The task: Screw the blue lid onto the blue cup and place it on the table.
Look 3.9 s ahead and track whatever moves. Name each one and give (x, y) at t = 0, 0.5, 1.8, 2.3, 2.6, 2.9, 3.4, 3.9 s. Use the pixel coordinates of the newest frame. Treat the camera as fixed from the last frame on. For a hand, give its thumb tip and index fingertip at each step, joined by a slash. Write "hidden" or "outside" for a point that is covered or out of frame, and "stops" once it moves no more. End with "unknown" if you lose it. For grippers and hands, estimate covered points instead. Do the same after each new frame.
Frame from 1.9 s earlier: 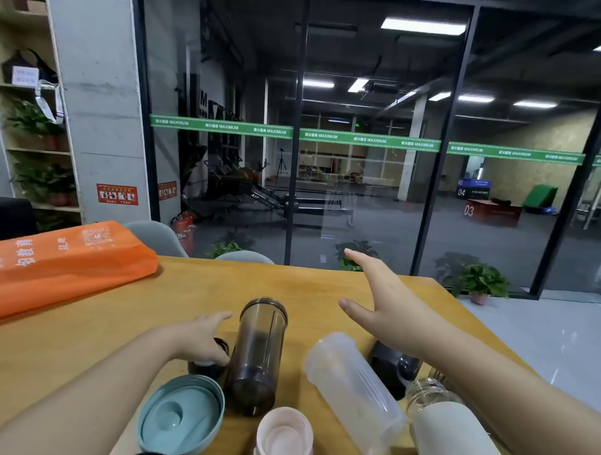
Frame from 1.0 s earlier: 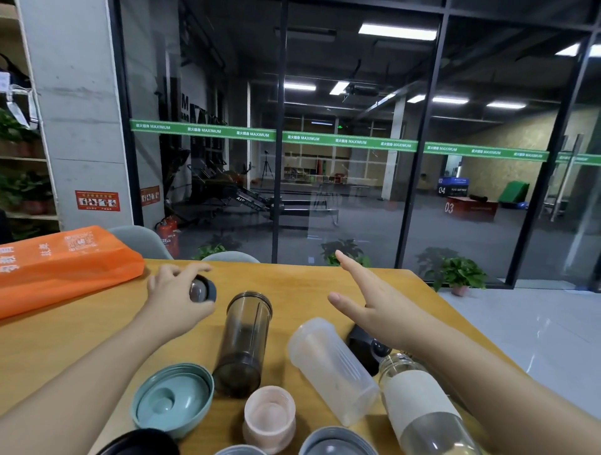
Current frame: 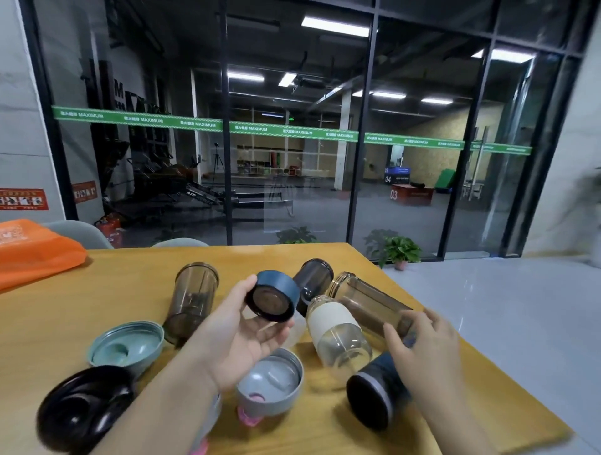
blue thermos lid: (273, 296) (308, 318) (290, 271) (224, 246) (224, 235) (228, 236) (227, 244) (232, 246)
blue thermos cup: (383, 387) (406, 387) (383, 280) (290, 225) (282, 232) (288, 237) (285, 243) (283, 248)
left hand: (263, 279)/(282, 292) (305, 304)/(313, 309) (292, 254)/(304, 270) (230, 244)/(224, 233) (227, 223)/(228, 227) (232, 230)/(230, 228) (236, 233)/(228, 243) (243, 232)/(233, 242)
right hand: (386, 325)/(401, 313) (403, 347)/(424, 337) (370, 260)/(390, 247) (293, 258)/(296, 194) (292, 263)/(285, 215) (298, 264)/(286, 220) (293, 267)/(278, 228) (286, 279)/(274, 232)

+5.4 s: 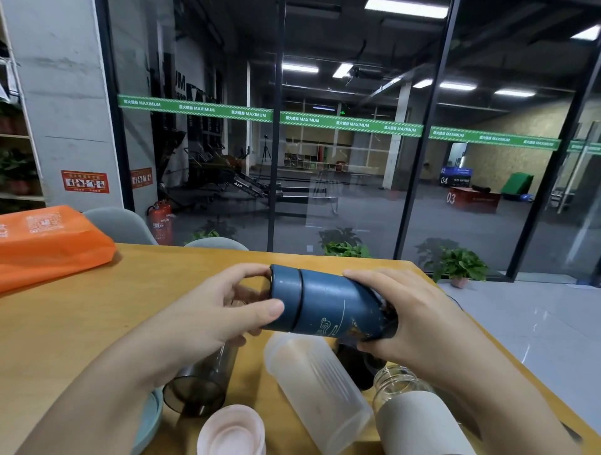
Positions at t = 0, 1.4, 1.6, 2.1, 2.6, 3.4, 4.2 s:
blue thermos lid: (285, 298) (280, 304) (280, 306) (282, 306) (286, 303) (308, 218) (351, 209)
blue thermos cup: (357, 308) (358, 312) (358, 312) (358, 315) (360, 314) (358, 247) (339, 263)
left hand: (284, 309)/(283, 270) (290, 350)/(287, 253) (270, 267)/(277, 272) (301, 317)/(287, 285) (294, 340)/(292, 260) (290, 310)/(288, 276) (276, 317)/(276, 283)
right hand: (354, 349)/(340, 276) (355, 352)/(335, 279) (358, 351)/(338, 279) (357, 351)/(336, 280) (356, 353)/(336, 281) (355, 284)/(357, 215) (329, 262)/(355, 240)

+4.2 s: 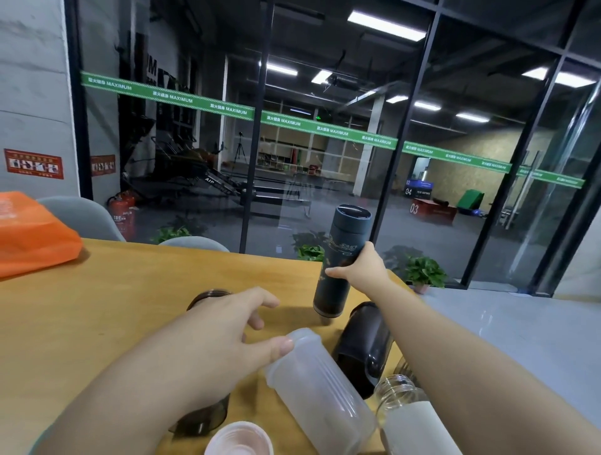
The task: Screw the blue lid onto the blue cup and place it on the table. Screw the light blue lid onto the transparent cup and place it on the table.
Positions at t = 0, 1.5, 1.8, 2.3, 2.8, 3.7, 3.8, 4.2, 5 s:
blue thermos cup: (338, 272) (383, 294) stops
light blue lid: (184, 453) (184, 453) (184, 453) (184, 453) (184, 453) outside (135, 444) (217, 335) (242, 275)
frosted transparent cup: (319, 394) (319, 394) (319, 394) (319, 394) (311, 387) (309, 353) (308, 348) (334, 320) (346, 327)
left hand: (297, 331)/(291, 293) (278, 341)/(285, 312) (271, 330)/(277, 305) (236, 362)/(228, 396) (168, 413)/(152, 368) (169, 417)/(158, 318) (177, 405)/(167, 306) (230, 270)/(204, 232) (234, 248)/(226, 257)
right hand: (326, 270)/(352, 248) (338, 270)/(376, 249) (348, 290)/(381, 252) (320, 371)/(347, 303) (299, 431)/(332, 350) (293, 389)/(326, 319) (295, 387)/(327, 311) (315, 342)/(344, 272) (341, 354)/(357, 279)

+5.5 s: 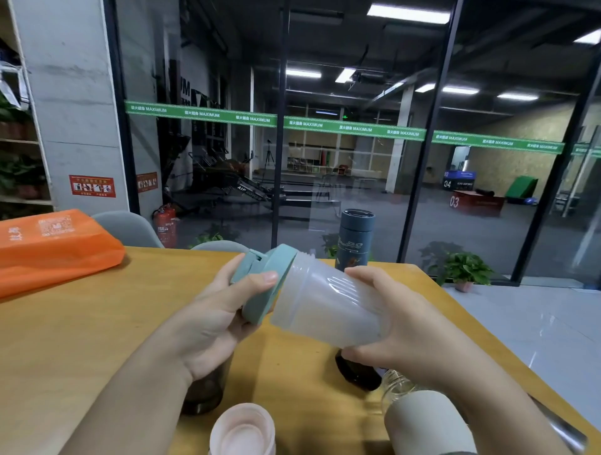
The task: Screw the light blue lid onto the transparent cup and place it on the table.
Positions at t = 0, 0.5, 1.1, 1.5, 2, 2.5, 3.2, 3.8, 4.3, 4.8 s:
light blue lid: (263, 283) (267, 294) (270, 295) (271, 295) (265, 293) (257, 290) stops
frosted transparent cup: (331, 304) (332, 300) (335, 301) (341, 312) (338, 300) (334, 297) stops
left hand: (275, 285)/(275, 250) (288, 287)/(279, 255) (290, 294)/(284, 258) (296, 321)/(279, 242) (286, 298)/(280, 254) (276, 295)/(277, 253) (280, 299)/(275, 252) (275, 297)/(279, 251) (275, 297)/(282, 252) (276, 280)/(277, 260)
right hand: (341, 353)/(338, 272) (343, 350)/(324, 269) (348, 347)/(327, 269) (350, 353)/(354, 277) (369, 340)/(368, 261) (383, 296)/(364, 293) (370, 339)/(367, 264) (377, 299)/(359, 274) (378, 298)/(359, 295) (371, 337)/(370, 248)

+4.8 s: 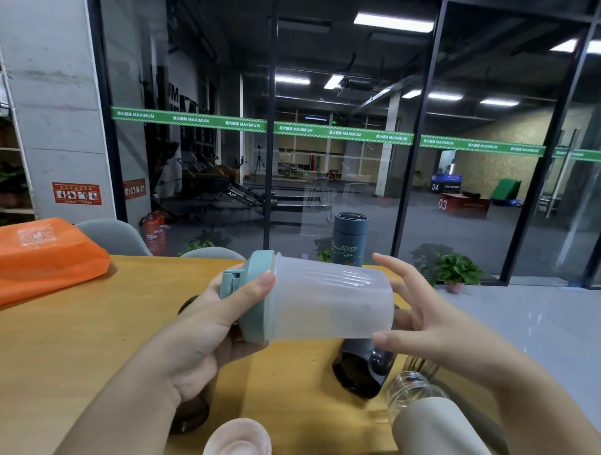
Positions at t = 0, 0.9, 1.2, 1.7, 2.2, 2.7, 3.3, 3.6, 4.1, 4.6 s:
frosted transparent cup: (331, 300) (334, 298) (339, 307) (337, 306) (335, 302) (340, 307) (333, 300) (333, 298) (337, 311) (323, 315)
left hand: (270, 288)/(270, 266) (269, 280)/(278, 268) (280, 278)/(280, 267) (275, 280)/(278, 265) (272, 278)/(278, 265) (280, 280)/(280, 262) (274, 277)/(277, 266) (275, 276)/(280, 268) (274, 294)/(283, 274) (270, 287)/(266, 257)
right hand: (371, 344)/(366, 252) (367, 336)/(364, 261) (376, 278)/(363, 321) (373, 337)/(365, 259) (373, 357)/(366, 274) (391, 318)/(357, 309) (378, 346)/(362, 263) (375, 345)/(369, 268) (386, 322)/(365, 295) (355, 350)/(350, 308)

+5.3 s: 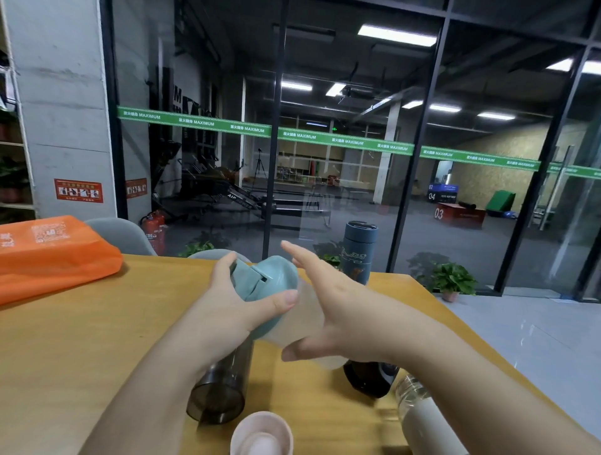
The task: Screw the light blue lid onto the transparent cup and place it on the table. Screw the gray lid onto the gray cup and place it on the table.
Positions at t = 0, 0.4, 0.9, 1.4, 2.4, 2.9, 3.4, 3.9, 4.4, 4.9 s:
light blue lid: (266, 291) (262, 283) (309, 260) (314, 269) (316, 273) (324, 277) (324, 277) (324, 277) (324, 277) hidden
frosted transparent cup: (303, 322) (286, 345) (299, 311) (303, 316) (303, 321) (317, 328) stops
smoky gray cup: (222, 380) (222, 380) (222, 380) (222, 380) (226, 356) (223, 359) (238, 327) (271, 322) (322, 345) (361, 329)
left hand: (306, 297)/(254, 247) (294, 294)/(224, 238) (271, 309)/(228, 275) (263, 297)/(237, 272) (245, 366)/(194, 318) (242, 370)/(187, 310) (263, 354)/(189, 295) outside/(242, 366) outside (268, 447)/outside
right hand: (280, 354)/(281, 234) (260, 329)/(262, 250) (297, 286)/(326, 240) (297, 287)/(335, 256) (292, 293)/(341, 271) (291, 307)/(313, 314) (228, 322)/(244, 326) (256, 333)/(285, 294) (301, 352)/(327, 304) (335, 334)/(354, 301)

